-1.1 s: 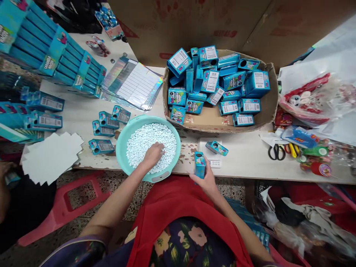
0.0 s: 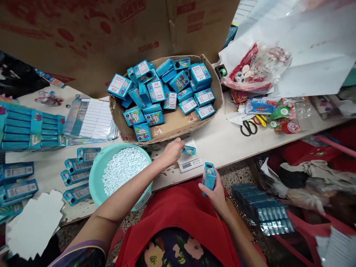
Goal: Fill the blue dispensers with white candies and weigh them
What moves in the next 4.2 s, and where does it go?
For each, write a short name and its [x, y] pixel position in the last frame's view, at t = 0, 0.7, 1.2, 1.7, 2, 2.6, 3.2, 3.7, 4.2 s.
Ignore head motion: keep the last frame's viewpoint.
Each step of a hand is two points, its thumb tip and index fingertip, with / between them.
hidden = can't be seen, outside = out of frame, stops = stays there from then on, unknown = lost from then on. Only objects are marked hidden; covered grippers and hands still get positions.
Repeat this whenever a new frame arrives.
blue candy dispenser box: [209, 179] [214, 174] [212, 179] [214, 177] [213, 174] [217, 174] stops
left hand: [180, 149]/[184, 151] [182, 147]/[186, 148] [144, 161]/[143, 160] [142, 166]/[144, 165] [139, 173]/[137, 173] [178, 148]/[182, 151] [178, 146]/[181, 146] [177, 149]/[181, 149] [158, 149]/[161, 148]
right hand: [200, 183]/[211, 167] [205, 179]/[216, 164] [204, 183]/[213, 169] [206, 179]/[214, 167] [205, 177]/[212, 166] [210, 177]/[217, 167] [212, 175]/[219, 165] [208, 176]/[215, 166] [210, 174]/[217, 166]

